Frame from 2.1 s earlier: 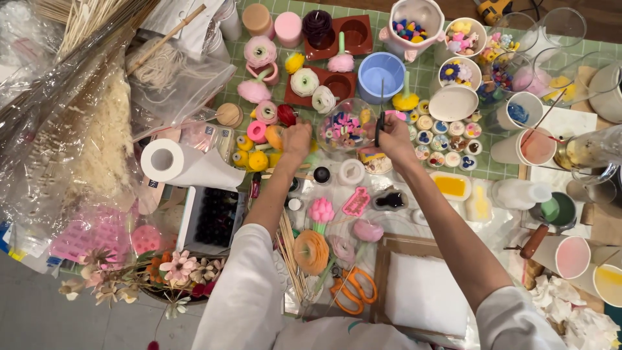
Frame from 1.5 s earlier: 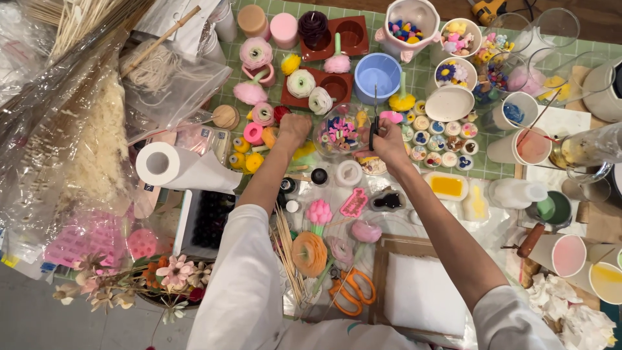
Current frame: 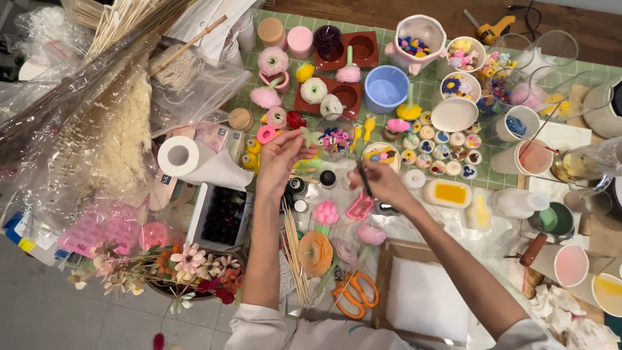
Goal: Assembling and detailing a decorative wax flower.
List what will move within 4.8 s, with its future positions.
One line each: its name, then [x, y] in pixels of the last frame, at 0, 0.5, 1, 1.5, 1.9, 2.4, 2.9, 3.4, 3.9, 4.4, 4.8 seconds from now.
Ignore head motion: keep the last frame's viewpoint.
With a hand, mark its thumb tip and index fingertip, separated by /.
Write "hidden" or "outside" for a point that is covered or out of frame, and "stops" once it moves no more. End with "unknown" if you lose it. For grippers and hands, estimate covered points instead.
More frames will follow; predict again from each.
black-handled scissors: [363, 176] [331, 173] [321, 171] [322, 173] [321, 174] [325, 172] [328, 177] [374, 195] [503, 340] [511, 345] outside
small green wax leaf: [312, 139] [318, 141] [310, 143] [304, 143] [314, 151] [318, 154] hidden hidden hidden hidden hidden
left hand: [299, 140]/[304, 133] [310, 141]/[313, 140] [302, 145]/[305, 144] [296, 143]/[297, 140] [308, 147]/[307, 144] [311, 151]/[312, 147] [310, 147]/[311, 145] [303, 144]/[306, 140] [338, 134]/[337, 133] [521, 217]/[524, 210] [564, 213]/[568, 215]
right hand: [353, 174]/[354, 178] [322, 174]/[328, 189] [314, 169]/[322, 190] [317, 168]/[320, 192] [315, 168]/[317, 191] [319, 168]/[323, 189] [316, 176]/[331, 195] [370, 192]/[364, 216] [490, 344]/[512, 349] [515, 335]/[516, 335] [472, 298]/[467, 300]

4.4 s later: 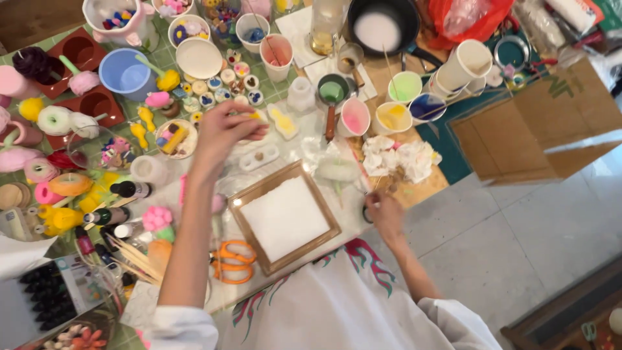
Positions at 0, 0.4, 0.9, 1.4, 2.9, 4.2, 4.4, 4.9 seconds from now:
large white wax flower on a stick: [337, 170] [336, 173] [342, 176] [376, 148] [391, 71] [395, 80] [387, 84] [384, 89]
left hand: [253, 121]/[253, 112] [328, 86]/[332, 86] [330, 96]/[331, 99] [329, 91]/[330, 89] [382, 103]/[377, 94] [377, 108]/[371, 103] [371, 109]/[361, 104] [371, 114]/[369, 106]
right hand: [367, 198]/[370, 196] [331, 194]/[331, 198] [336, 199]/[332, 203] [374, 176]/[366, 180] [382, 105]/[367, 104] [378, 118]/[369, 110] [373, 121]/[365, 112] [370, 124]/[361, 115]

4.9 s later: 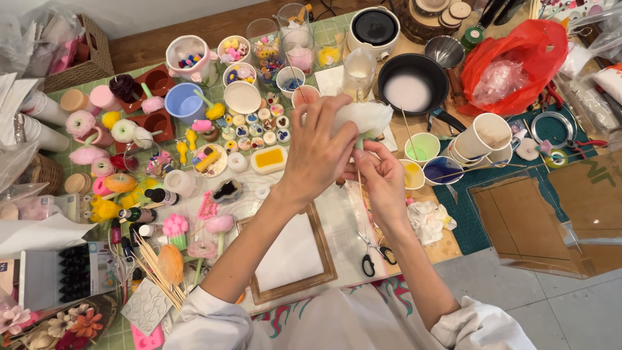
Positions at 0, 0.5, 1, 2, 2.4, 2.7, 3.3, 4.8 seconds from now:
large white wax flower on a stick: [363, 119] [373, 122] [371, 125] [349, 137] [346, 172] [346, 209] [326, 242] [325, 233]
left hand: [354, 140]/[348, 131] [357, 151]/[353, 115] [364, 151]/[358, 118] [327, 179]/[319, 150] [295, 248]/[276, 239] [284, 280]/[278, 275] [316, 277]/[316, 265] [327, 259]/[325, 238]
right hand: [359, 152]/[355, 144] [371, 147]/[365, 140] [373, 143]/[366, 143] [353, 157]/[340, 153] [354, 188]/[336, 191] [354, 223]/[337, 220] [329, 247]/[323, 235] [328, 248]/[330, 243]

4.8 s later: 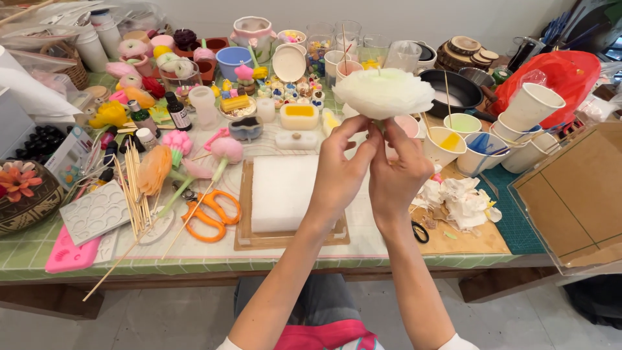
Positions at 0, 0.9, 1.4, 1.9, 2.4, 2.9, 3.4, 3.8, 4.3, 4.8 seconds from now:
large white wax flower on a stick: [384, 92] [371, 119] [320, 89] [337, 119] [307, 151] [299, 153] [301, 163] stops
left hand: [374, 140]/[375, 118] [354, 145]/[356, 124] [317, 118]/[332, 99] [332, 142]/[333, 127] [297, 168]/[302, 162] [287, 170]/[290, 158] [293, 175]/[292, 162] stops
right hand: [376, 133]/[385, 115] [356, 149]/[369, 134] [332, 126]/[329, 114] [342, 151]/[326, 149] [309, 175]/[306, 167] [305, 174]/[301, 161] [303, 179]/[304, 161] stops

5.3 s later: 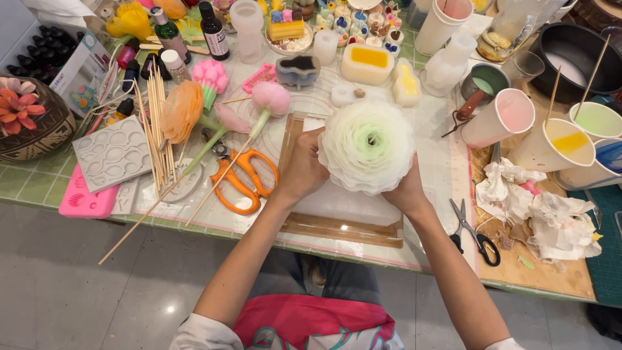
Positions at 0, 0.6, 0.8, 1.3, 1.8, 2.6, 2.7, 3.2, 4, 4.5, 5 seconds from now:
large white wax flower on a stick: [367, 147] [365, 156] [362, 158] [355, 151] [354, 155] [358, 167] [359, 164] [363, 156] [367, 192] stops
left hand: [344, 157]/[350, 142] [346, 166]/[349, 151] [346, 167]/[350, 152] [344, 155]/[345, 133] [340, 160]/[343, 146] [344, 164]/[344, 138] [341, 160]/[340, 137] [342, 164]/[341, 154] [317, 154]/[326, 128] [329, 103]/[336, 106] [323, 91]/[325, 99]
right hand: [360, 173]/[382, 133] [356, 177]/[364, 144] [358, 175]/[362, 149] [360, 160]/[361, 136] [360, 166]/[361, 139] [367, 163]/[367, 139] [370, 162]/[367, 143] [369, 163]/[366, 156] [434, 129]/[402, 108] [400, 130]/[380, 114] [405, 127]/[380, 113]

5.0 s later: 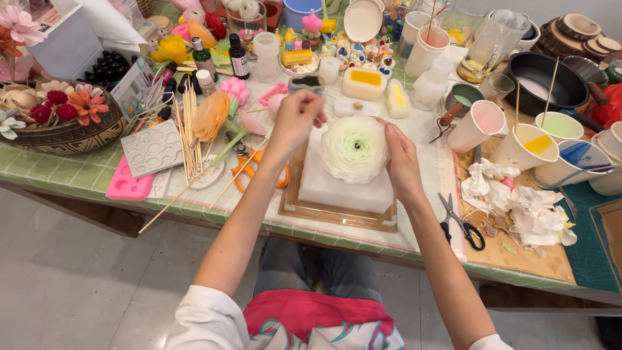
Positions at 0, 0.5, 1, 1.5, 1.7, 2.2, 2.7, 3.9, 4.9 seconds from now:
left hand: [326, 102]/[328, 108] [319, 114]/[324, 101] [353, 130]/[362, 110] [346, 123]/[355, 106] [355, 130]/[363, 114] [349, 116]/[355, 106] [349, 116]/[358, 103] [342, 115]/[346, 101] [348, 172]/[342, 113]
right hand: [392, 126]/[372, 118] [407, 134]/[396, 117] [388, 132]/[380, 113] [382, 133]/[379, 113] [376, 137]/[377, 114] [372, 120]/[368, 105] [371, 120]/[367, 106] [397, 117]/[383, 107] [362, 174]/[385, 117]

